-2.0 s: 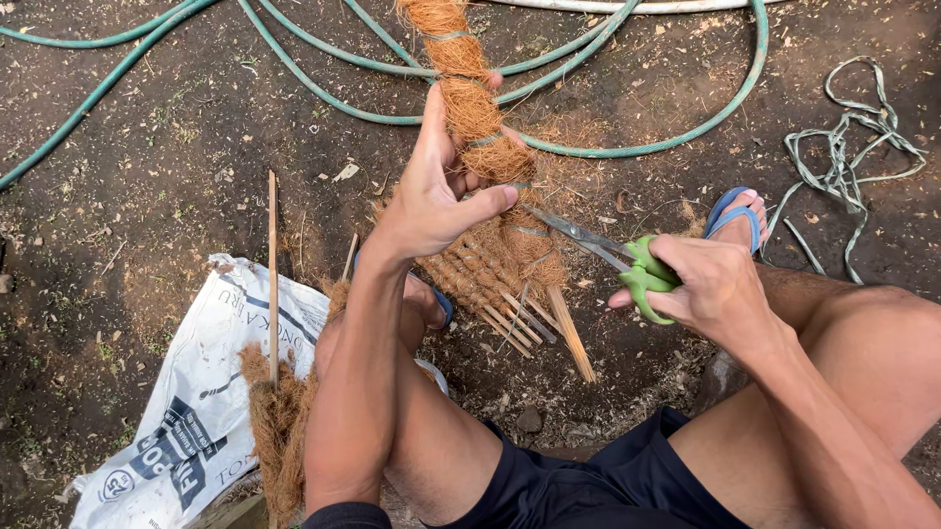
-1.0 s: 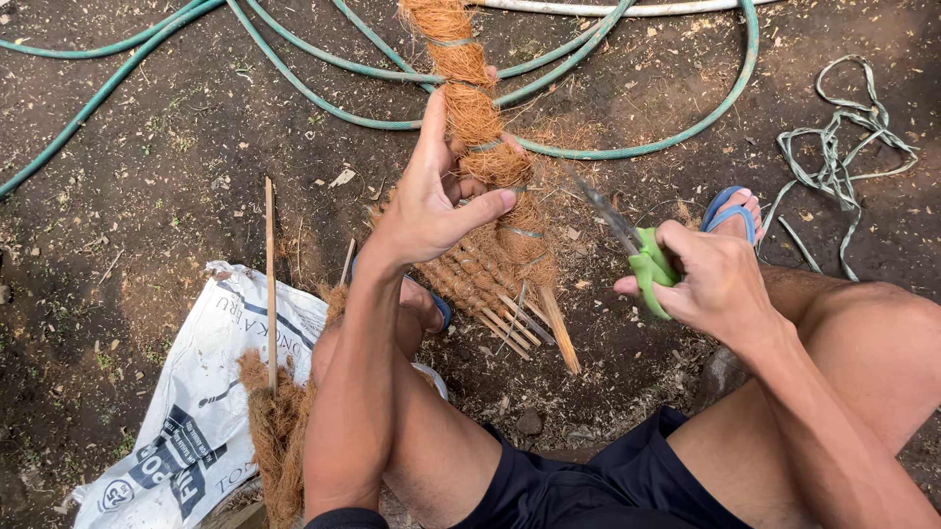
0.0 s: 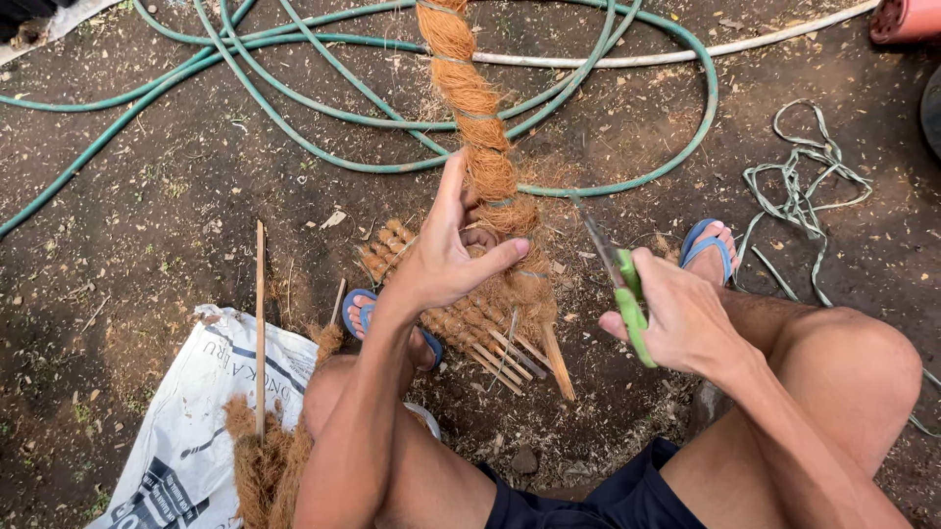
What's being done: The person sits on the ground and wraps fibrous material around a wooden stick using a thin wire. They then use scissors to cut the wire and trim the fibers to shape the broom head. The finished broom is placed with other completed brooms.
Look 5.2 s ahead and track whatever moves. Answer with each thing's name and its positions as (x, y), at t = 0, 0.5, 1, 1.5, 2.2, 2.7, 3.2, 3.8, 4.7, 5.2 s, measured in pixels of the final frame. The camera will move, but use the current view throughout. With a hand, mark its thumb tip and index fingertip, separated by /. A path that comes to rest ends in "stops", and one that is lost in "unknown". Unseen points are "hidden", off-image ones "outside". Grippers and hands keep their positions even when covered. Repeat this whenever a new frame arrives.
coir-wrapped wooden stick: (493, 176) (515, 183) (535, 190) (517, 171) (510, 174) (525, 189) (539, 181) (522, 181) stops
green-handled scissors: (615, 272) (602, 270) (600, 254) (628, 254) (595, 250) (604, 240) (602, 240) (619, 232) (613, 241) (601, 244)
left hand: (519, 247)/(470, 146) (539, 257)/(492, 146) (552, 268)/(519, 159) (539, 237)/(504, 146) (531, 234)/(518, 161) (532, 241)/(548, 169) (552, 246)/(543, 163) (528, 229)/(529, 170) (525, 218)/(515, 157) (523, 217)/(509, 153)
right hand: (605, 319)/(639, 286) (595, 327)/(628, 282) (586, 300)/(628, 250) (608, 289)/(648, 261) (588, 298)/(632, 256) (588, 289)/(633, 236) (582, 294)/(627, 236) (596, 273)/(650, 263) (596, 271)/(641, 253) (587, 287)/(638, 251)

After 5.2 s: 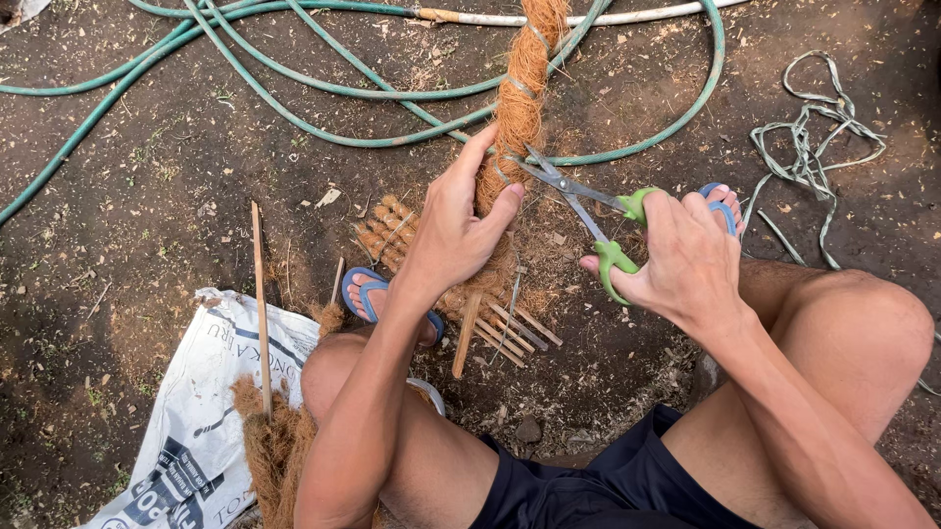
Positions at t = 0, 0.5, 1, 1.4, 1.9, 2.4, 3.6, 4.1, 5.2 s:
coir-wrapped wooden stick: (512, 147) (500, 153) (520, 154) (556, 155) (546, 156) (520, 146) (525, 145) (623, 184) (505, 197)
green-handled scissors: (600, 213) (625, 205) (645, 175) (664, 160) (675, 161) (666, 165) (722, 170) (674, 159) (619, 268)
left hand: (516, 187)/(500, 118) (508, 183)/(509, 130) (516, 203)/(508, 145) (543, 221)/(533, 159) (537, 217)/(523, 153) (520, 199)/(509, 128) (519, 199)/(525, 157) (602, 258)/(629, 221) (479, 177)/(533, 183)
right hand: (586, 260)/(639, 219) (602, 252)/(653, 227) (617, 226)/(679, 183) (628, 208)/(699, 173) (649, 200)/(700, 191) (642, 218)/(706, 187) (673, 198)/(678, 211) (624, 198)/(622, 197) (707, 313)/(626, 346)

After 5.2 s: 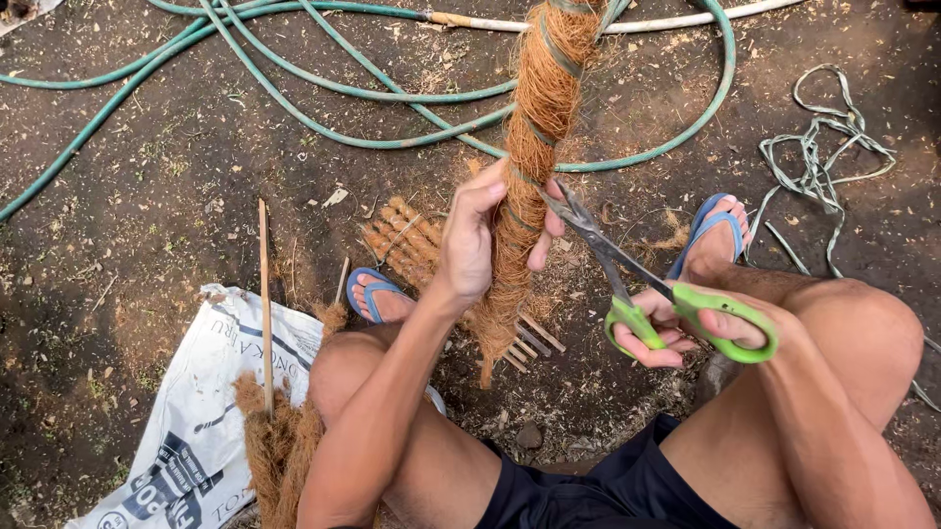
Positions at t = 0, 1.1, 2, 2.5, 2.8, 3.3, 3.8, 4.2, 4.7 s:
coir-wrapped wooden stick: (523, 198) (532, 192) (561, 174) (562, 174) (541, 174) (553, 180) (560, 184) (544, 179) (556, 183)
green-handled scissors: (632, 273) (654, 254) (646, 238) (642, 238) (659, 225) (655, 232) (655, 233) (664, 228) (673, 214)
left hand: (499, 177)/(552, 185) (512, 183)/(557, 167) (545, 194)/(568, 178) (552, 199)/(561, 176) (553, 187)/(544, 157) (577, 199)/(542, 158) (584, 208)/(549, 165) (568, 199)/(533, 155) (572, 206)/(542, 164)
right hand: (720, 320)/(635, 351) (755, 292)/(647, 331) (728, 300)/(649, 314) (692, 301)/(652, 313) (751, 280)/(650, 316) (753, 281)/(640, 323) (704, 285)/(653, 311) (757, 283)/(647, 318) (769, 274)/(654, 307)

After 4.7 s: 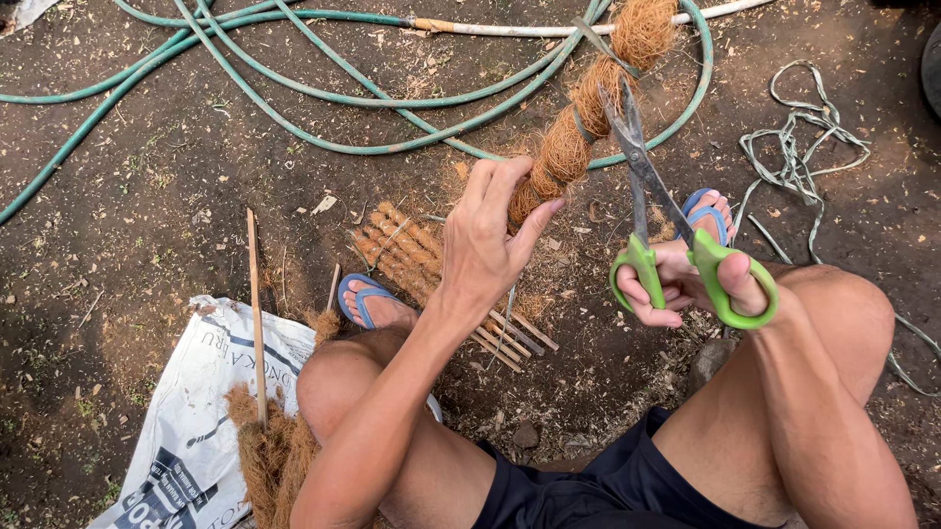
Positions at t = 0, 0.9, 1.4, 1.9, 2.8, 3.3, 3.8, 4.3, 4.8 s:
coir-wrapped wooden stick: (541, 184) (526, 180) (536, 180) (495, 169) (524, 227) (517, 221) (534, 231) (513, 221) (529, 228)
green-handled scissors: (657, 209) (678, 204) (680, 201) (679, 202) (634, 198) (624, 201) (632, 187) (644, 184) (636, 194)
left hand: (558, 205)/(527, 165) (541, 196)/(512, 156) (545, 202)/(522, 164) (510, 176)/(491, 139) (527, 213)/(539, 243) (516, 198)/(533, 229) (547, 214)/(552, 237) (524, 203)/(533, 229) (549, 214)/(548, 233)
right hand: (752, 263)/(644, 302) (808, 255)/(668, 317) (804, 249)/(678, 313) (786, 262)/(664, 303) (604, 252)/(651, 207) (603, 259)/(644, 220) (611, 249)/(628, 215) (616, 245)/(634, 223) (614, 250)/(639, 221)

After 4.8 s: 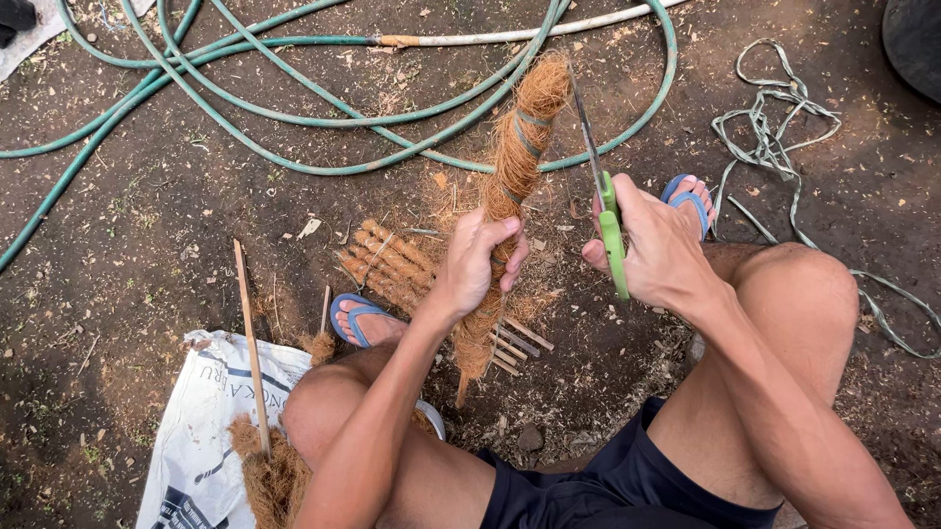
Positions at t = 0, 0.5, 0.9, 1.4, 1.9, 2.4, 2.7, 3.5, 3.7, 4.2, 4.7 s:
coir-wrapped wooden stick: (498, 232) (466, 206) (461, 202) (481, 210) (489, 212) (468, 231) (478, 241) (502, 243) (499, 243) (490, 251) (508, 261)
green-handled scissors: (601, 188) (627, 172) (606, 236) (616, 222) (617, 218) (582, 215) (576, 205) (561, 207) (559, 207) (568, 208) (577, 191)
left hand: (516, 216)/(519, 235) (487, 195)/(470, 155) (491, 191)/(466, 147) (513, 203)/(492, 161) (522, 210)/(488, 165) (454, 192)/(487, 229) (457, 204)/(495, 248) (487, 206)/(516, 250) (483, 204)/(512, 248) (464, 200)/(494, 252) (496, 221)/(514, 277)
right hand: (586, 245)/(607, 214) (599, 218)/(644, 198) (714, 259)/(621, 338) (731, 229)/(630, 329) (707, 253)/(644, 321) (571, 274)/(607, 236) (559, 258)/(597, 221) (545, 249)/(585, 235) (544, 251)/(580, 234) (550, 262)/(575, 234) (563, 250)/(581, 220)

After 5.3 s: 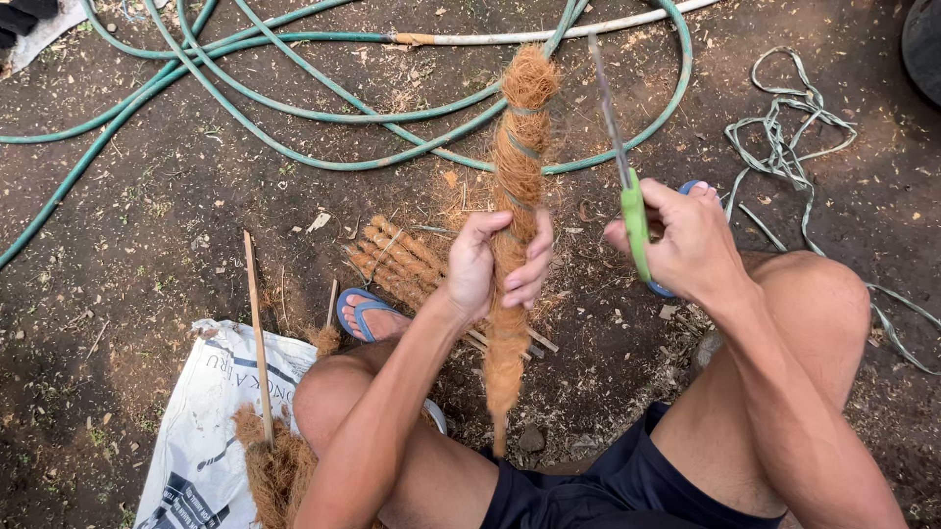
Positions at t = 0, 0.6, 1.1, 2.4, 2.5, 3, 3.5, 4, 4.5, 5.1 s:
coir-wrapped wooden stick: (512, 242) (514, 238) (507, 236) (473, 220) (477, 216) (497, 216) (485, 224) (498, 232) (445, 198) (456, 172)
green-handled scissors: (625, 173) (619, 173) (632, 173) (589, 212) (584, 216) (546, 239) (553, 228) (556, 225) (605, 194) (519, 188)
left hand: (505, 205)/(524, 255) (516, 203)/(532, 247) (503, 199)/(524, 244) (453, 189)/(488, 222) (459, 191)/(491, 212) (487, 204)/(516, 212) (465, 200)/(503, 220) (480, 204)/(518, 234) (381, 150)/(427, 156) (444, 186)/(472, 179)
right hand: (610, 229)/(632, 224) (592, 233)/(647, 186) (607, 227)/(651, 210) (598, 267)/(574, 269) (582, 271)/(569, 257) (539, 290)/(550, 281) (545, 272)/(557, 286) (553, 269)/(558, 282) (557, 257)/(576, 262) (510, 247)/(516, 236)

